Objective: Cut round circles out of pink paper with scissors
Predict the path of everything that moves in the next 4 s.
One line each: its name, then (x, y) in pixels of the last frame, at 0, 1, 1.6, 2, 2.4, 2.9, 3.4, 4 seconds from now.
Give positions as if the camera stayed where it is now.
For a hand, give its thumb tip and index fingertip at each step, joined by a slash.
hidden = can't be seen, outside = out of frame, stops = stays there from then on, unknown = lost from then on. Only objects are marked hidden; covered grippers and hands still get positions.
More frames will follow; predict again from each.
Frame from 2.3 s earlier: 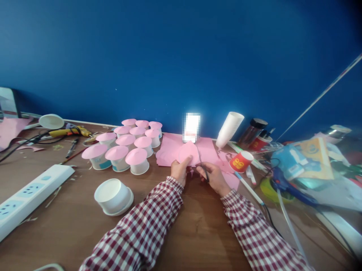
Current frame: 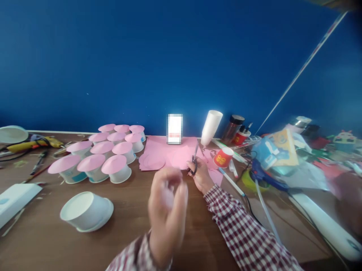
black-handled scissors: (195, 159) (184, 166) stops
pink paper circle piece: (177, 159) (169, 156) (169, 155) (168, 155) (169, 156) stops
right hand: (188, 162)/(190, 160) (178, 170)/(179, 163) (178, 170)/(177, 169) (178, 170)/(176, 170) (178, 169)/(177, 171) stops

